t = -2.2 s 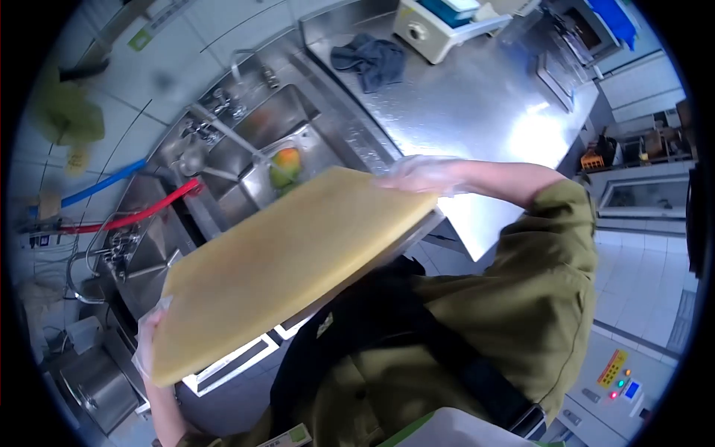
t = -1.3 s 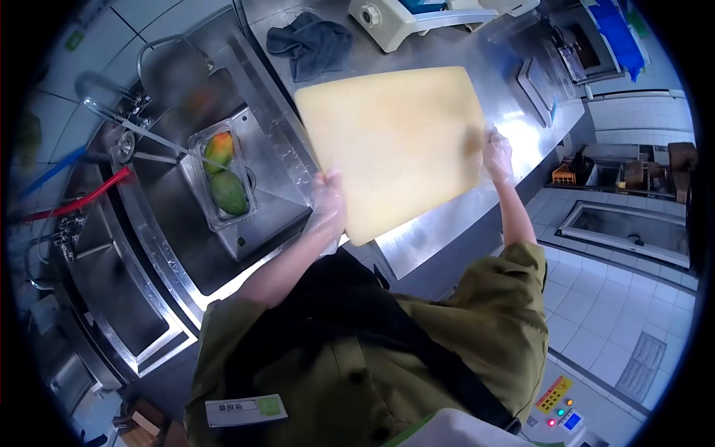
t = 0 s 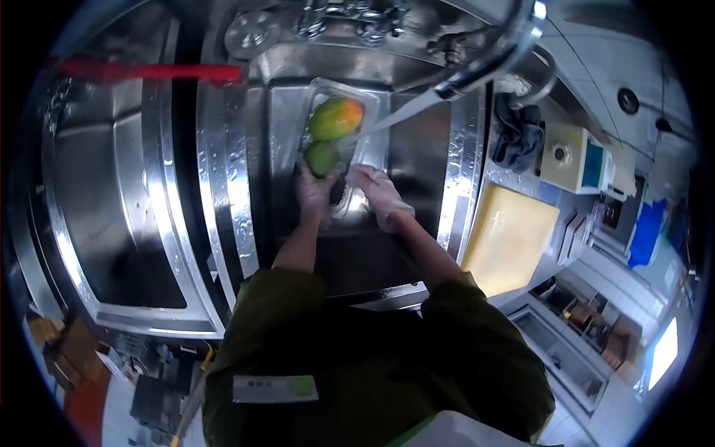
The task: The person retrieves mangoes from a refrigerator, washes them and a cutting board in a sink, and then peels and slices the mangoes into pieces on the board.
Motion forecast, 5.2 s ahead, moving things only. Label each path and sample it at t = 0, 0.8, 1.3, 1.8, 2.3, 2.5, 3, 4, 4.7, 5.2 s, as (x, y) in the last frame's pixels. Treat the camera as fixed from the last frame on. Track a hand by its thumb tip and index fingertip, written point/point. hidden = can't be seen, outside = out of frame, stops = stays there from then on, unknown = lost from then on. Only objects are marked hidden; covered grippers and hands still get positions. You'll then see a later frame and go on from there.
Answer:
clear plastic container: (338, 151) (341, 144) (332, 180) (341, 164) (354, 151) (351, 157) (329, 180) (344, 183) (361, 197) (376, 210)
green mango: (322, 158) (329, 160) (321, 195) (331, 186) (354, 174) (347, 182) (307, 210) (346, 215) (366, 239) (384, 260)
red and green mango: (336, 118) (326, 126) (330, 163) (339, 136) (348, 122) (347, 128) (325, 159) (338, 149) (361, 155) (382, 161)
large chef's knife: hidden hidden hidden hidden hidden hidden hidden hidden (623, 88) (604, 156)
chrome faucet handle: (393, 22) (393, 22) (393, 22) (393, 22) (397, 7) (410, 23) stops
left hand: (334, 175)/(310, 166) (320, 170)/(319, 152) (313, 188)/(303, 172) (310, 183)/(305, 187) (324, 186)/(322, 190) (326, 186)/(327, 187) (344, 187)/(340, 176) (313, 189)/(311, 196) unknown
right hand: (356, 175)/(352, 169) (330, 119)/(337, 100) (332, 151)/(333, 147) (357, 136)/(357, 134) (390, 20)/(405, 4) (406, 40)/(414, 28) (338, 171)/(347, 162) (362, 169)/(359, 164) unknown

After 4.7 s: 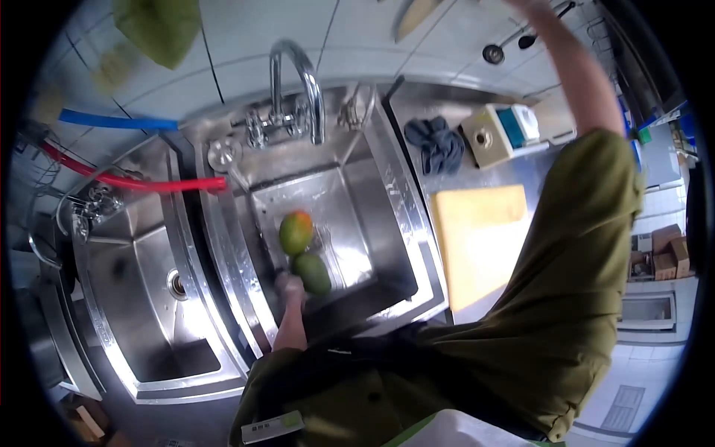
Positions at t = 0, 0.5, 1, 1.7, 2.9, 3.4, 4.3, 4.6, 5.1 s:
clear plastic container: (330, 243) (340, 244) (422, 165) (439, 137) (436, 142) stops
green mango: (329, 265) (339, 269) (393, 177) (403, 153) (460, 247) (456, 243) (454, 249) (456, 249) (463, 251)
red and green mango: (322, 214) (334, 210) (423, 137) (438, 118) stops
large chef's knife: (474, 49) (495, 110) (493, 247) (484, 234) (512, 267) (489, 242) (485, 237) (488, 245) (486, 231)

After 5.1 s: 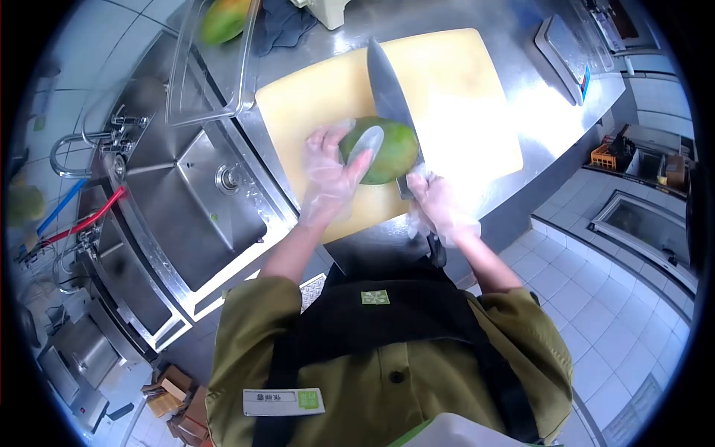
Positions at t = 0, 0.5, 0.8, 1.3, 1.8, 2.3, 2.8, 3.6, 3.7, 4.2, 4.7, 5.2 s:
green mango: (379, 150) (395, 145) (398, 135) (394, 130) (397, 120) (381, 126) (356, 135) (356, 135) (356, 135) (345, 135) (364, 178) (372, 175)
large chef's knife: (397, 114) (392, 178) (371, 163) (357, 163) (350, 148) (338, 163) (312, 153) (521, 176) (526, 170) (459, 141) (425, 148) (405, 142)
yellow mango slice: hidden hidden hidden hidden hidden hidden (295, 161) (441, 69) (450, 69) (434, 69) stops
left hand: (369, 154)/(346, 128) (364, 143)/(338, 128) (341, 139)/(330, 130) (346, 146)/(318, 110) (394, 161)/(381, 97) (383, 162)/(335, 110) (321, 167)/(285, 143) (439, 47)/(440, 45) (456, 50)/(436, 44) (401, 134)/(346, 99) (318, 157)/(316, 140) (357, 182)/(350, 152)
right hand: (414, 181)/(417, 203) (400, 213)/(401, 237) (382, 205)/(387, 231) (367, 193)/(370, 209) (368, 197)/(373, 198) (362, 186)/(372, 206) (348, 213)/(352, 211) (514, 211)/(502, 222) (522, 205)/(510, 216) (497, 179)/(488, 188) (457, 181)/(454, 199) (418, 184)/(416, 201)

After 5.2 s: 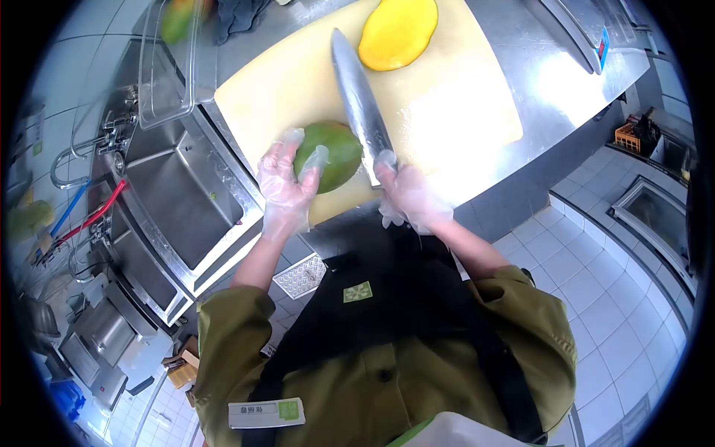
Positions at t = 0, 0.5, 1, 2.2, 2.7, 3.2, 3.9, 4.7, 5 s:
large chef's knife: (364, 117) (325, 118) (337, 190) (269, 173) (292, 219) (423, 170) (493, 131) (403, 113) (400, 110)
yellow mango slice: hidden hidden hidden hidden (313, 148) (304, 65) (457, 56) stops
left hand: (313, 164)/(299, 135) (314, 169)/(293, 145) (287, 158)/(282, 155) (355, 178)/(343, 113) (323, 180)/(323, 109) (299, 47)/(319, 43) (272, 53)/(265, 57) (170, 12)/(161, 12) (333, 188)/(316, 118)
right hand: (379, 165)/(381, 183) (359, 178)/(370, 190) (344, 224)/(355, 232) (311, 222)/(314, 209) (332, 234)/(339, 227) (471, 229)/(470, 224) (489, 186)/(489, 189) (439, 161)/(452, 165) (434, 158)/(442, 166)

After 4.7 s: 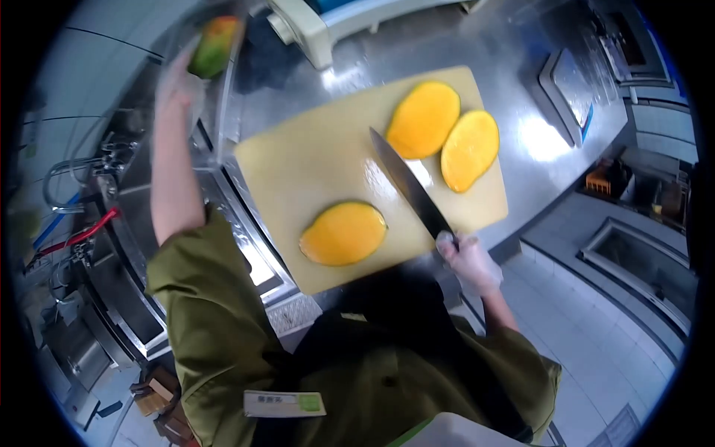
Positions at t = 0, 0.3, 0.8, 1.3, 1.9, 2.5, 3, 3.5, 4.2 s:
green mango: (343, 234) (351, 232) (339, 141) (333, 141) stops
red and green mango: (214, 46) (214, 46) (214, 46) (214, 43) (198, 31) (348, 259) (353, 258) (343, 256) (330, 262)
large chef's knife: (416, 196) (414, 194) (432, 192) (420, 176) (425, 160) (404, 223) (387, 227) (367, 208) (317, 221)
left hand: (205, 46)/(192, 40) (357, 265)/(351, 204) (349, 174)/(350, 104) (223, 60)/(187, 43) (163, 57)/(175, 44) (319, 271)/(308, 254) (327, 257)/(327, 241) (322, 257)/(316, 239) (319, 255)/(302, 250)
right hand: (443, 241)/(452, 243) (440, 239)/(444, 243) (458, 245)/(463, 245) (440, 236)/(439, 238) (438, 221)/(442, 227) (433, 258)/(430, 272) (414, 268)/(408, 282) (395, 259)/(394, 263) (356, 288)/(367, 301)

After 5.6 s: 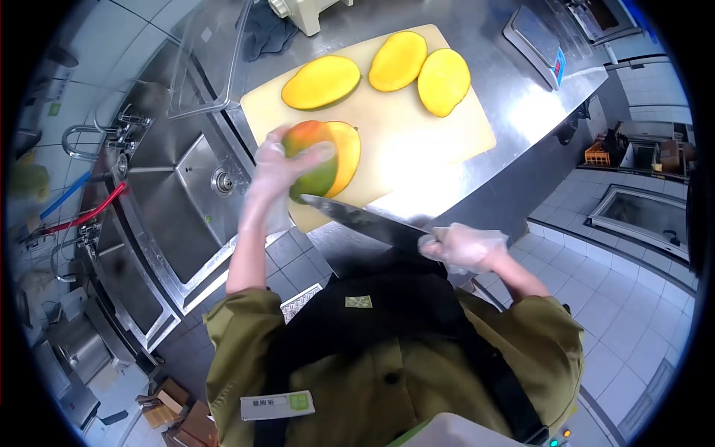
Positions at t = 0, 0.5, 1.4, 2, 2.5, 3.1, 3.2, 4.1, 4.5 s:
red and green mango: (338, 156) (338, 156) (332, 144) (348, 154) (358, 167) (353, 162) (354, 162) (348, 156) (355, 153)
large chef's knife: (374, 226) (474, 170) (444, 135) (402, 157) (386, 158) (380, 188) (376, 178) (353, 201) (356, 210)
red and green mango slice: (309, 160) (336, 87) (435, 77) stops
left hand: (323, 152)/(285, 128) (358, 58)/(347, 47) (352, 168)/(312, 127) (320, 144)/(312, 130) (339, 153)/(335, 142) (330, 143)/(321, 145) (332, 145)/(322, 146) (355, 165)/(311, 132) (372, 175)/(350, 123)
right hand: (422, 243)/(438, 249) (489, 214)/(485, 223) (466, 182)/(464, 190) (424, 191)/(422, 205) (396, 199)/(398, 217) (384, 217)/(387, 234) (379, 210)/(384, 228) (358, 220)/(365, 234) (365, 228)/(372, 236)

